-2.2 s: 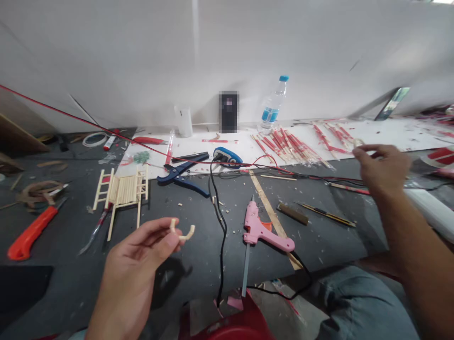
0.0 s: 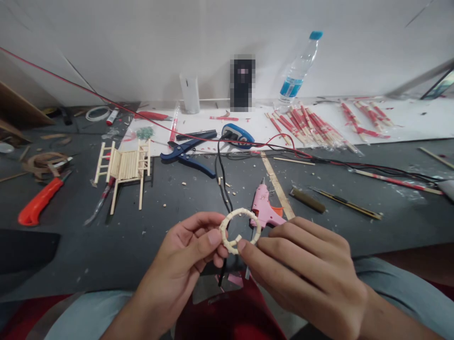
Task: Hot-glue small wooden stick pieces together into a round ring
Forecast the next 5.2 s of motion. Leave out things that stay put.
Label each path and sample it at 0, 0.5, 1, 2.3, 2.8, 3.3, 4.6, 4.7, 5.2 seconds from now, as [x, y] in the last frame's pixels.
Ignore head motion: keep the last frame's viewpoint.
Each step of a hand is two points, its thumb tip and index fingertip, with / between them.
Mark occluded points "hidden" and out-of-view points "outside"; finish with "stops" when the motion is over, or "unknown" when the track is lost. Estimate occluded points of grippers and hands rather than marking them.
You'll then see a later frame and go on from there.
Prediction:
round wooden ring: [240, 230] [240, 228] [234, 224] [307, 168] stops
curved arc of glued wooden pieces: [228, 243] [228, 239] [221, 236] [218, 237] [232, 240] [222, 248] [210, 241] [206, 235] [194, 215]
left hand: [231, 229]/[227, 223] [229, 233]/[223, 224] [224, 222]/[215, 215] [222, 224]/[214, 221] [223, 248]/[229, 238] [216, 243]/[225, 254] [213, 222]/[215, 227] [208, 215]/[207, 217] [195, 205]/[198, 207]
right hand: [256, 258]/[242, 253] [258, 258]/[239, 248] [249, 246]/[259, 226] [236, 259]/[223, 244] [235, 238]/[237, 242] [234, 246]/[228, 254] [300, 166]/[300, 171] [287, 183]/[285, 186] [305, 164]/[305, 163]

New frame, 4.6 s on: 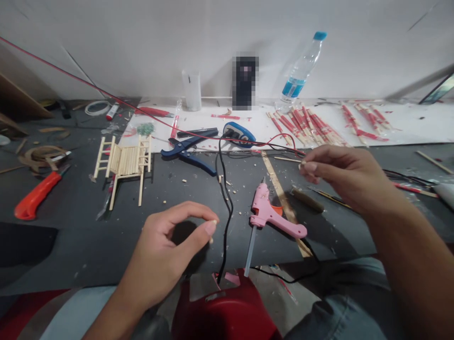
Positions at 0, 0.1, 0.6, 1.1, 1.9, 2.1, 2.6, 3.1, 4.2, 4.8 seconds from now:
curved arc of glued wooden pieces: [211, 238] [207, 232] [194, 212] [194, 207] stops
left hand: [214, 219]/[216, 224] [208, 212]/[208, 214] [195, 203]/[198, 205] [194, 200]/[197, 198] [225, 188]/[231, 186] [264, 190]/[264, 190] [242, 194]/[241, 204] [238, 200]/[245, 214] [181, 191]/[183, 192] [188, 196]/[187, 195]
right hand: [301, 166]/[301, 171] [288, 182]/[287, 184] [305, 164]/[305, 164] [305, 182]/[310, 190] [288, 166]/[283, 171] [268, 190]/[264, 199] [239, 207]/[240, 204] [252, 203]/[241, 210] [294, 172]/[291, 175] [293, 195]/[300, 196]

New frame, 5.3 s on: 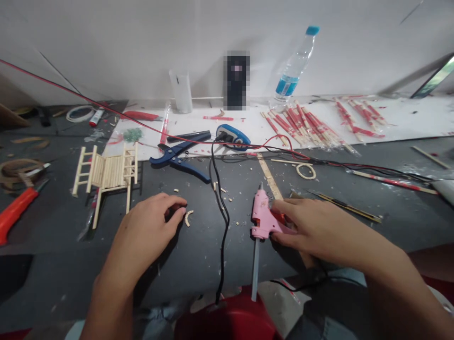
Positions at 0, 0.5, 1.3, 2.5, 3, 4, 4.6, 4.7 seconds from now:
pink hot glue gun: [265, 219] hidden [255, 205] [269, 218] [270, 219] [267, 219] [259, 214] [255, 211]
small wooden stick piece: [176, 190] [176, 190] [197, 194] [204, 190] [209, 193] stops
left hand: [182, 207]/[186, 206] [160, 195]/[167, 187] [197, 190]/[194, 187] [204, 189]/[201, 188] [211, 194]/[205, 190] [211, 195]/[205, 191] [206, 194]/[200, 190] [207, 194]/[201, 191]
right hand: [277, 226]/[281, 225] [326, 212]/[279, 205] [258, 227]/[246, 235] [254, 231]/[268, 246] [257, 240]/[272, 249] [260, 244]/[270, 249] [256, 234]/[252, 237] [256, 234]/[252, 237]

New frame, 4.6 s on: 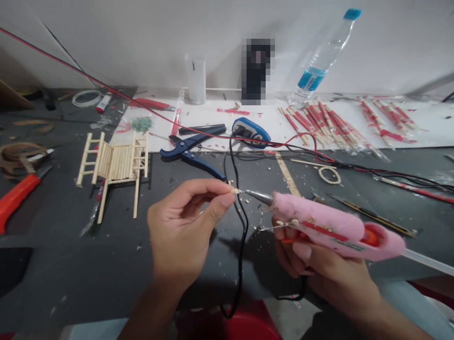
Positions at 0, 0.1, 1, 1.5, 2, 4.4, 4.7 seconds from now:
pink hot glue gun: [332, 230] [332, 226] [326, 226] [324, 225] [323, 225] hidden [359, 240]
small wooden stick piece: [236, 191] [237, 192] [239, 194] [240, 194] [239, 196] [207, 178] [208, 181]
left hand: [231, 193]/[229, 189] [232, 193]/[230, 189] [236, 196]/[234, 192] [234, 196]/[235, 193] [234, 193]/[234, 192] [211, 177]/[206, 178] [211, 177]/[208, 182]
right hand: [288, 244]/[280, 245] [290, 245]/[280, 246] [289, 250]/[304, 273] stops

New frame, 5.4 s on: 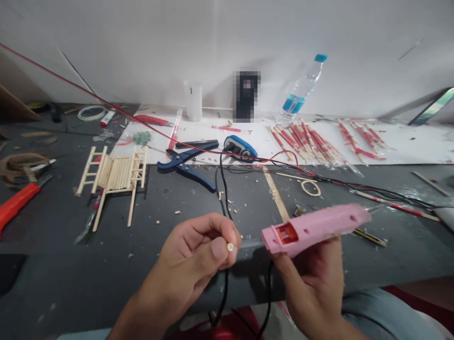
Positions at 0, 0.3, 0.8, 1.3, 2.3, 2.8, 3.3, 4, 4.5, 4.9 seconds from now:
curved arc of glued wooden pieces: [192, 229] [192, 229] [192, 229] [192, 229] [224, 223] [247, 218] [260, 216] [256, 218] stops
pink hot glue gun: [312, 230] [312, 230] [298, 209] [268, 233] [259, 241] stops
small wooden stick piece: [230, 246] [235, 243] [217, 212] [191, 191] [149, 182] [226, 208] [247, 213] [247, 218] [247, 220] [245, 215]
left hand: [236, 240]/[236, 258] [242, 234]/[240, 248] [225, 209]/[223, 217] [191, 188]/[189, 189] [151, 184]/[142, 181] [225, 207]/[220, 208] [245, 209]/[246, 209] [243, 216]/[245, 216] [243, 216]/[245, 218] [243, 213]/[245, 214]
right hand: [274, 241]/[290, 230] [275, 241]/[289, 228] [276, 226]/[288, 217] [276, 249]/[270, 232] [191, 237]/[193, 238] [250, 217]/[252, 213] [260, 219]/[266, 213] [254, 221]/[265, 217] [250, 222]/[260, 220] [249, 219]/[259, 210]

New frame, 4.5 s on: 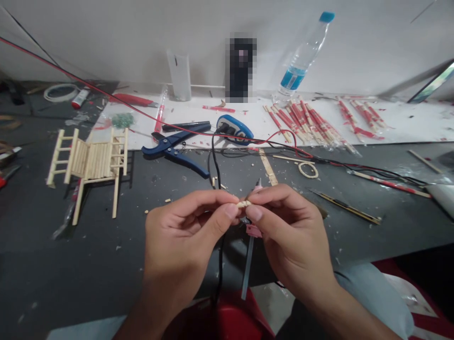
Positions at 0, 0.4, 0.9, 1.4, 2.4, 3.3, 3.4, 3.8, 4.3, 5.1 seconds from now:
round wooden ring: [308, 170] [308, 170] [308, 170] [308, 170] [308, 170] [310, 168] [309, 169] [316, 172] [258, 211] [258, 215]
curved arc of glued wooden pieces: [247, 204] [249, 201] [244, 203] [241, 209] [241, 211] [233, 207] [233, 205] [231, 203] [240, 200] [211, 203]
small wooden stick piece: [240, 205] [238, 200] [231, 203] [227, 213] [228, 216] [225, 194] [226, 189] [232, 186] [243, 188] [216, 196]
left hand: [235, 201]/[238, 203] [236, 197]/[237, 198] [239, 207]/[236, 195] [230, 210]/[239, 206] [233, 212]/[241, 211] [229, 201]/[227, 197] [228, 198]/[226, 196] [238, 196]/[227, 191] [251, 199]/[234, 196] [212, 201]/[208, 201]
right hand: [243, 207]/[254, 205] [243, 204]/[253, 194] [243, 206]/[251, 198] [235, 214]/[244, 201] [239, 213]/[245, 209] [311, 164]/[318, 165] [312, 164]/[319, 167] [315, 167]/[322, 169] [263, 203]/[266, 196] [258, 205]/[260, 197]

